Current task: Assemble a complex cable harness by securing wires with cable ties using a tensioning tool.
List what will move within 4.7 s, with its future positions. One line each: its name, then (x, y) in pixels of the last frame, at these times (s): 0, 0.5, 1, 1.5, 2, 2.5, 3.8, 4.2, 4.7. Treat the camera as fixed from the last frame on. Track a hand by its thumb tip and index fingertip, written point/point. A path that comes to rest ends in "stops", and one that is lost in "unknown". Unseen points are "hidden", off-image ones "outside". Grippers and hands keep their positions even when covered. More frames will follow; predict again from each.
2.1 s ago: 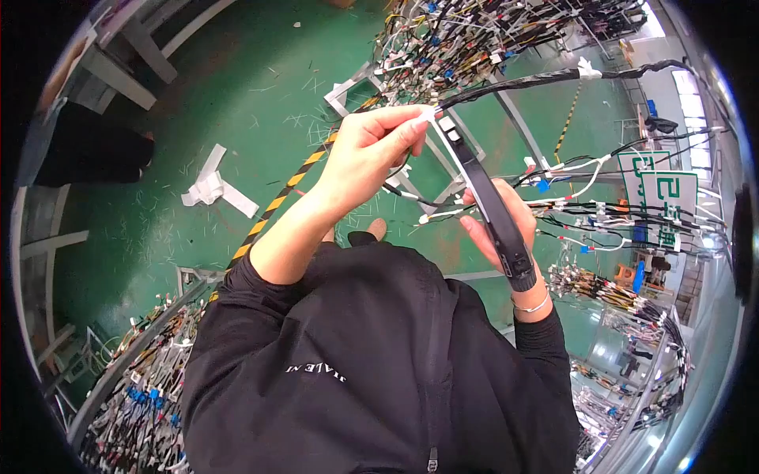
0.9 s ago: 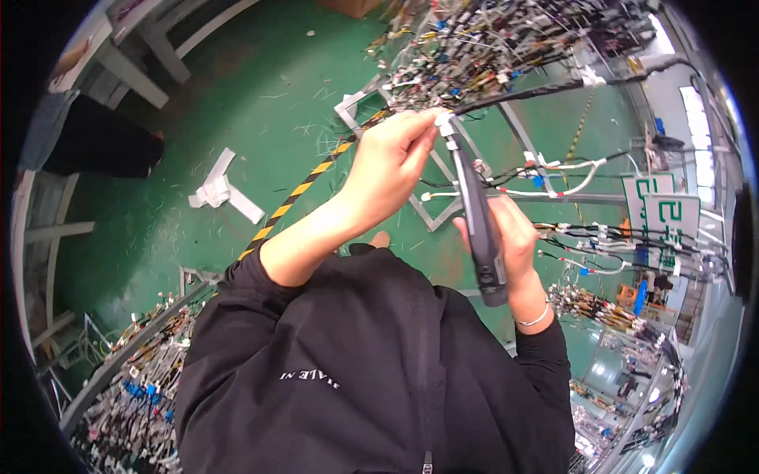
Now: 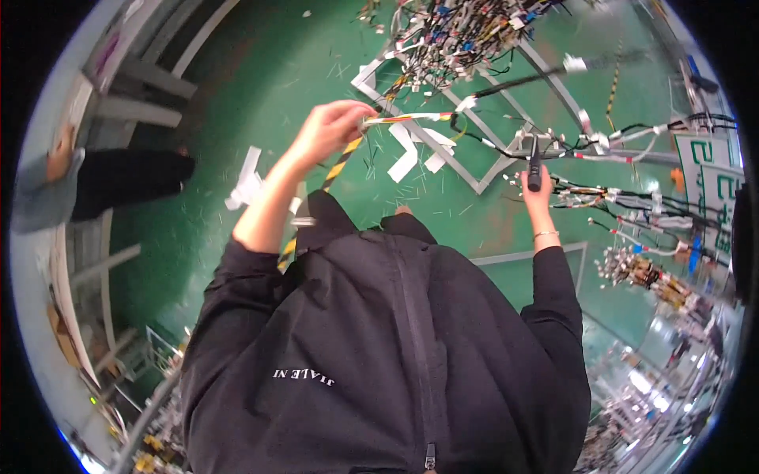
black and red cable tie gun: (535, 166) (426, 191) (405, 147) (299, 268) (553, 230) (676, 276) (279, 297) (277, 317) (268, 324)
black wire harness with white ties: (516, 83) (416, 20) outside (343, 51) outside outside (386, 150) (359, 180) (353, 174)
left hand: (365, 112)/(374, 116) (288, 77)/(300, 95) (206, 101)/(232, 109) (257, 208)/(304, 184) (214, 172)/(229, 181) (223, 82)/(226, 94) (327, 176)/(320, 171) (302, 220)/(310, 230) (293, 229)/(306, 247)
right hand: (521, 171)/(535, 165) (407, 183)/(420, 178) (347, 131)/(370, 95) (266, 240)/(298, 219) (528, 209)/(540, 176) (655, 302)/(676, 221) (258, 283)/(268, 267) (251, 305)/(264, 282) (236, 311)/(259, 291)

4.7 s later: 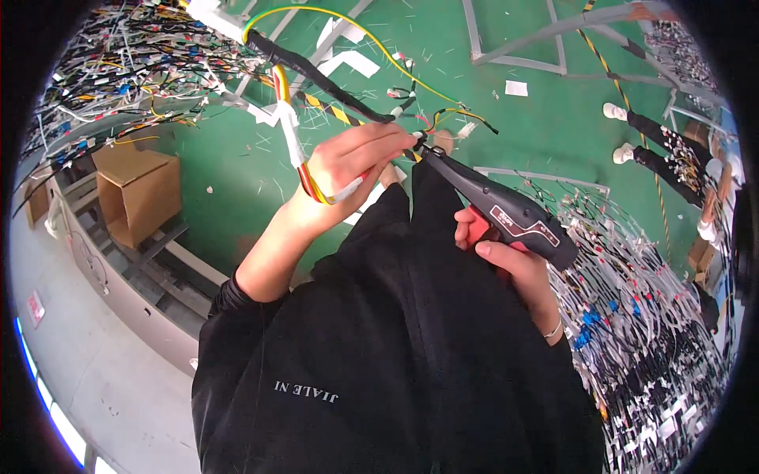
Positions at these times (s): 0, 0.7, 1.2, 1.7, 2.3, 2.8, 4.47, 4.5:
black and red cable tie gun: (504, 211) (495, 222) (480, 172) outside hidden hidden hidden hidden
black wire harness with white ties: (279, 65) (246, 68) (235, 56) hidden hidden hidden hidden hidden
left hand: (388, 155)/(408, 138) (401, 158)/(416, 139) (291, 116)/(303, 118) unknown
right hand: (479, 248)/(461, 212) (457, 239)/(464, 213) (492, 173)/(495, 154) outside unknown

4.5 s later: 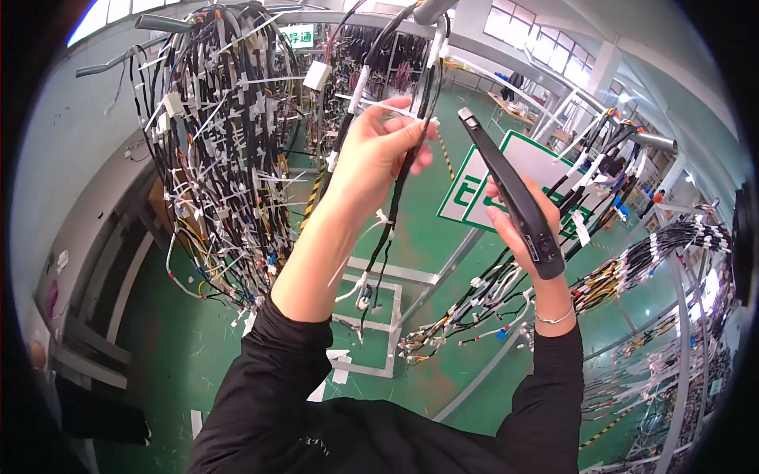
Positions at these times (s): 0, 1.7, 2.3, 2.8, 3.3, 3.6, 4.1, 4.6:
black and red cable tie gun: (518, 199) (533, 118) (528, 117) (513, 223) (428, 182) (437, 173) (445, 181) (436, 274)
black wire harness with white ties: (412, 148) (406, 68) (411, 67) (379, 100) (360, 81) (360, 78) (364, 89) (364, 205)
left hand: (419, 119)/(412, 102) (428, 76)/(429, 65) (431, 77)/(433, 73) (379, 122)/(362, 86) (350, 79)/(356, 89) (352, 79)/(360, 89) (357, 96)/(358, 95) (343, 225)/(371, 197)
right hand: (493, 210)/(496, 180) (511, 138)/(510, 111) (505, 139)/(508, 107) (478, 211)/(506, 188) (395, 196)/(395, 167) (395, 191)/(397, 153) (407, 193)/(416, 182) (421, 267)/(434, 244)

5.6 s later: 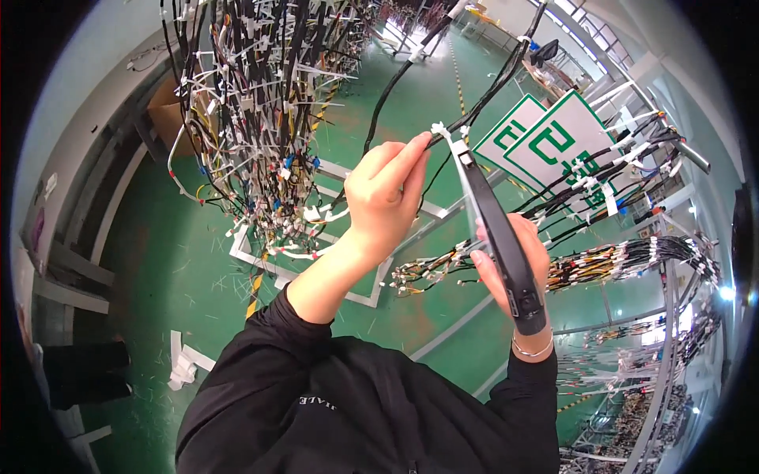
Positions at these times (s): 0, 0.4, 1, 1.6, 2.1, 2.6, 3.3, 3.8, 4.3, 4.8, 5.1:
black and red cable tie gun: (503, 243) (495, 238) (499, 237) (568, 185) (333, 103) (150, 55) (394, 8) hidden hidden hidden (620, 184)
black wire harness with white ties: (451, 130) (450, 123) (458, 127) outside (72, 87) (123, 63) hidden hidden hidden hidden hidden
black wire harness with white ties: hidden hidden hidden hidden hidden hidden outside hidden (660, 58) outside (368, 11)
left hand: (420, 155)/(426, 135) (417, 156)/(428, 135) (420, 153)/(434, 136) (441, 12)/(449, 9) unknown
right hand: (476, 254)/(490, 223) (473, 238)/(490, 222) (468, 246)/(489, 229) (518, 172)/(560, 142) (224, 97)/(274, 36) (156, 63)/(153, 34) (333, 12)/outside unknown

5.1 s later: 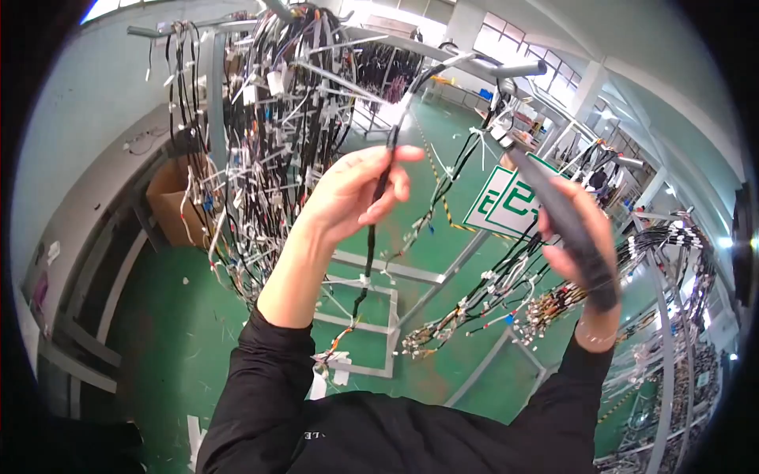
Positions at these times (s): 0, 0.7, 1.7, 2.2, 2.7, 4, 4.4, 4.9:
black and red cable tie gun: (563, 219) (555, 251) (520, 278) (490, 327) (402, 408) (382, 433) (383, 459) outside
black wire harness with white ties: (391, 142) (456, 183) (460, 196) (410, 236) (352, 311) (345, 338) (326, 358) (312, 384)
left hand: (379, 149)/(415, 150) (443, 203)/(442, 191) (449, 216)/(459, 199) (421, 227)/(437, 234) (305, 297)/(343, 321) (320, 364)/(318, 346) (292, 374)/(320, 400) (277, 438)/(293, 432)
right hand: (552, 233)/(553, 172) (535, 284)/(537, 238) (495, 290)/(507, 266) (490, 318)/(496, 296) (379, 416)/(386, 397) (363, 431)/(379, 424) (380, 459)/(387, 445) outside

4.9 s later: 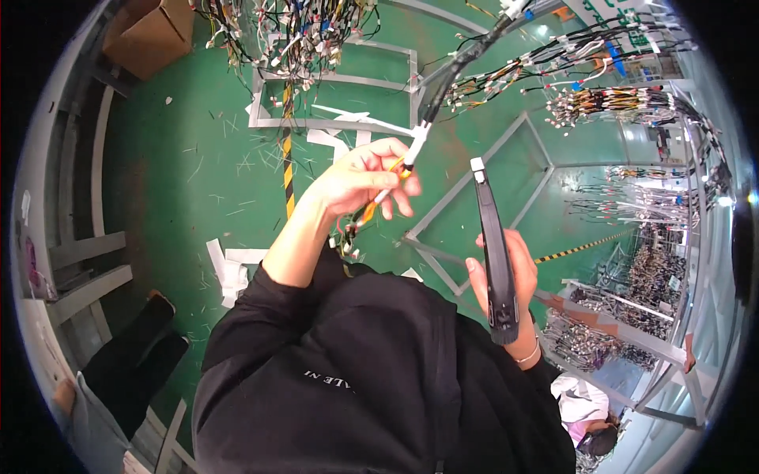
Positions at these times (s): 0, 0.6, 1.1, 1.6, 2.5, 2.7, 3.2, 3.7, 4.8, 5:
black and red cable tie gun: (496, 258) (472, 277) (488, 276) (474, 278) (383, 267) (370, 271) (347, 295) (401, 367) (390, 360) (389, 361)
black wire harness with white ties: (451, 78) (466, 97) (473, 100) (460, 95) (338, 197) (352, 201) (386, 152) (370, 177) (357, 158) (343, 147)
left hand: (396, 172)/(412, 161) (367, 171)/(380, 134) (361, 176)/(377, 138) (359, 177)/(376, 143) (332, 236)/(337, 229) (342, 239)/(337, 213) (349, 244)/(341, 242) (389, 269)/(394, 267) (386, 277)/(398, 271) (385, 275)/(395, 271)
right hand: (472, 258)/(492, 234) (439, 278)/(461, 241) (443, 280)/(466, 245) (432, 274)/(457, 256) (362, 273)/(360, 259) (350, 273)/(344, 260) (323, 294)/(345, 281) (371, 372)/(372, 351) (354, 363)/(369, 333) (349, 357)/(361, 339)

